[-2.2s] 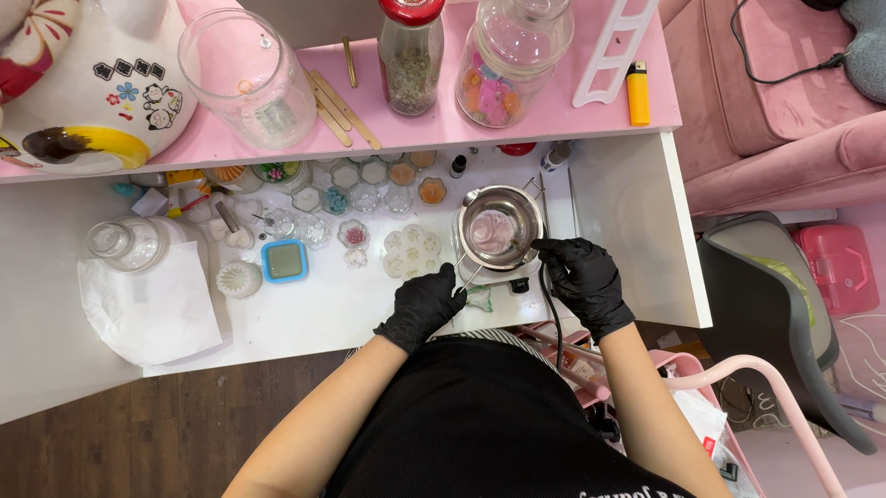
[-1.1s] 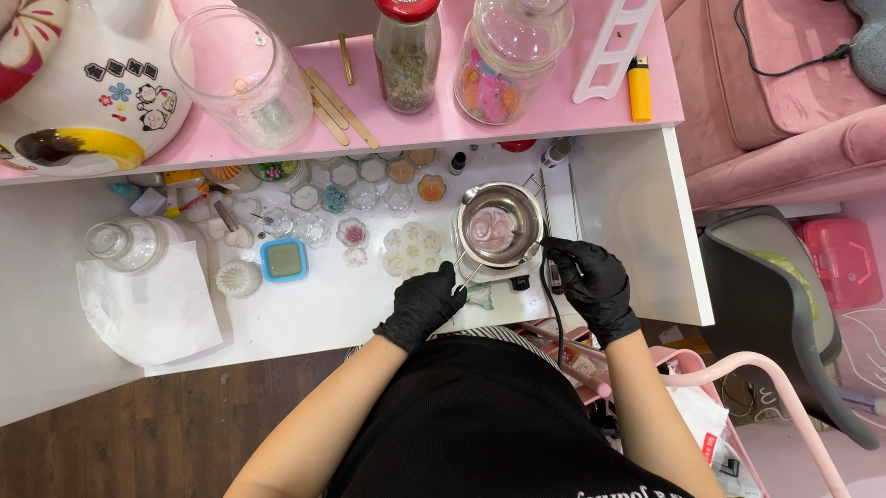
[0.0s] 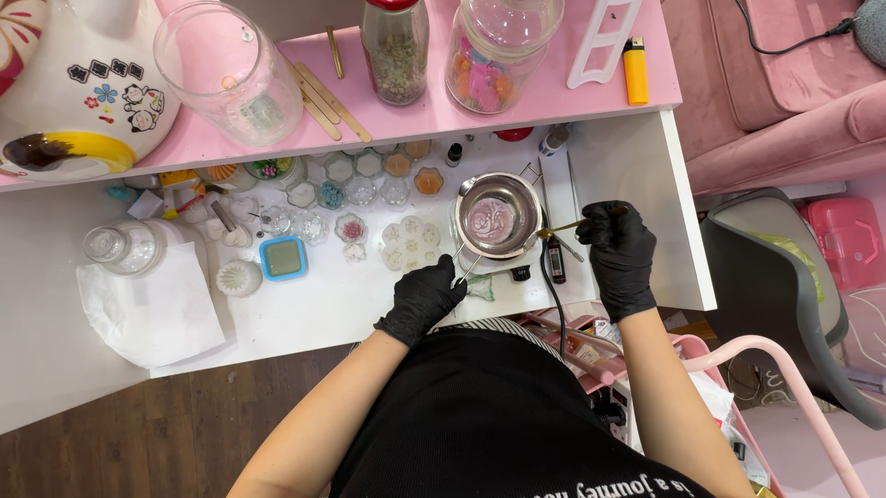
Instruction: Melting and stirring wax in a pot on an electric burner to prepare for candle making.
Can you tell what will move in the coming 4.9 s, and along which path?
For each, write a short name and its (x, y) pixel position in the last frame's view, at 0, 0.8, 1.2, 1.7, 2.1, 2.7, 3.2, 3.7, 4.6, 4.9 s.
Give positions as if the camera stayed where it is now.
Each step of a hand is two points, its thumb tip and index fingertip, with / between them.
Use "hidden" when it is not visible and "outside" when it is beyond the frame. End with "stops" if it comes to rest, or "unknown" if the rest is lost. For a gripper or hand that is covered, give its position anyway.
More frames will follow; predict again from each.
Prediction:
gold stirring spoon: (568, 227) (562, 227) (564, 227) (567, 222) (564, 226) (571, 228) (579, 226) (526, 204) (528, 202) (537, 213)
right hand: (597, 212)/(594, 211) (588, 219)/(583, 212) (592, 212)/(587, 210) (601, 203)/(597, 204) (599, 206)/(595, 207) (608, 208)/(604, 210) (609, 207)/(604, 209) (547, 207)/(542, 197) (549, 200)/(542, 192) (555, 202)/(547, 198)

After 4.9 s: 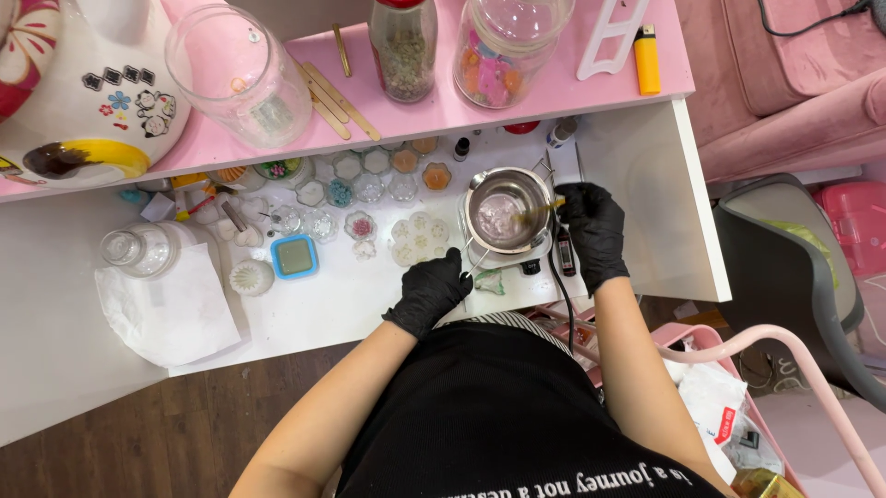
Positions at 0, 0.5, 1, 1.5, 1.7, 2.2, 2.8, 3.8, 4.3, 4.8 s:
steel melting pot with wire handle: (507, 210) (503, 218) (504, 216) (484, 249) (459, 264) (384, 300) (345, 324) (299, 331) (323, 323) (307, 323)
gold stirring spoon: (545, 208) (529, 227) (539, 238) (503, 279) (433, 298) (336, 349) (228, 394) (159, 367) stops
crumpled green-stained tissue: (489, 282) (489, 282) (489, 282) (489, 282) (489, 282) (489, 282) (489, 282) (489, 282) (498, 286) (436, 297)
left hand: (468, 278)/(452, 264) (453, 281)/(444, 268) (446, 278)/(448, 270) (420, 306)/(422, 299) (399, 322)/(398, 316) (334, 366)/(333, 361) (295, 395)/(296, 387) (259, 411)/(248, 414) (275, 402)/(265, 400) (264, 408)/(254, 404)
right hand: (563, 196)/(556, 192) (556, 213)/(552, 204) (568, 219)/(560, 209) (557, 252)/(551, 240) (523, 268)/(520, 255) (471, 303)/(466, 295) (415, 330)/(409, 321) (394, 296)/(405, 296) (501, 299)/(506, 281) (446, 313)/(441, 299)

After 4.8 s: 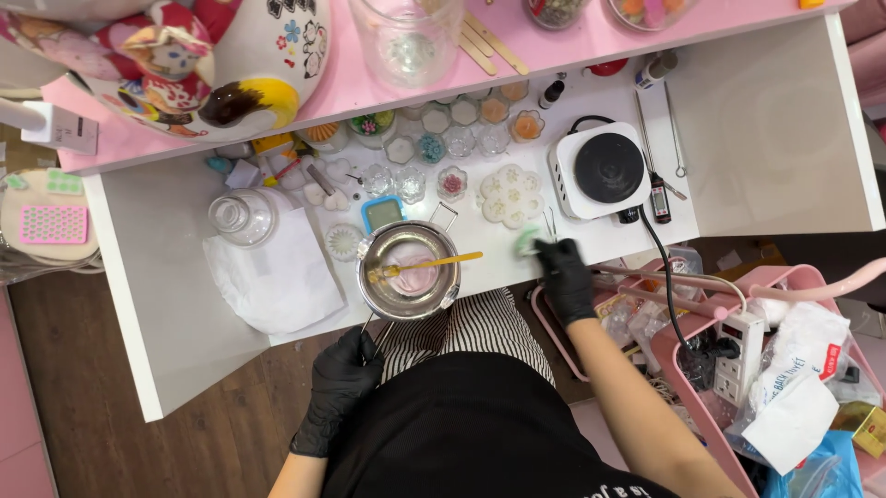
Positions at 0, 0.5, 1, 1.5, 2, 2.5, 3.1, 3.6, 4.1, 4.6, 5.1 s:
steel melting pot with wire handle: (408, 271) (376, 275) (378, 265) (380, 272) (321, 298) (278, 346) (291, 348) (346, 305) (443, 261) (445, 256) (438, 254)
crumpled green-stained tissue: (527, 242) (438, 242) (446, 251) (446, 251) (446, 251) (438, 243) (429, 233) (481, 253) (558, 268) (576, 264) (461, 259)
metal tweezers: (550, 221) (550, 221) (550, 233) (553, 216) (547, 208) (521, 205) stops
left hand: (377, 355)/(368, 351) (367, 365)/(356, 369) (373, 356)/(363, 361) (377, 361)/(367, 362) (352, 392)/(340, 398) (333, 440)/(320, 450) (349, 439)/(336, 443) (372, 387)/(363, 386) (417, 324)/(415, 315) (423, 310)/(419, 305) (432, 315)/(413, 287)
right hand: (541, 257)/(535, 243) (459, 251)/(449, 220) (545, 256)/(567, 237) (560, 239)/(561, 236) (549, 236)/(555, 232) (407, 249)/(398, 225) (422, 263)/(419, 233) (481, 263)/(470, 243) (567, 260)/(563, 247) (588, 254)/(581, 241) (476, 244)/(461, 231)

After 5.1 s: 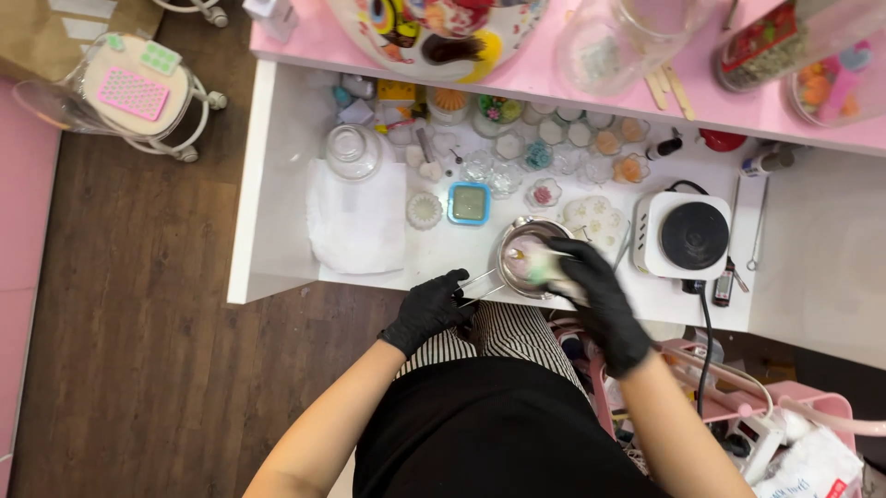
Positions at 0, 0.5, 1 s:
crumpled green-stained tissue: (551, 271) (437, 243) (437, 258)
left hand: (471, 310)/(464, 277) (421, 285)/(412, 264) (398, 271)/(390, 244)
right hand: (564, 264)/(552, 247) (441, 261)/(434, 229) (372, 181)/(367, 127)

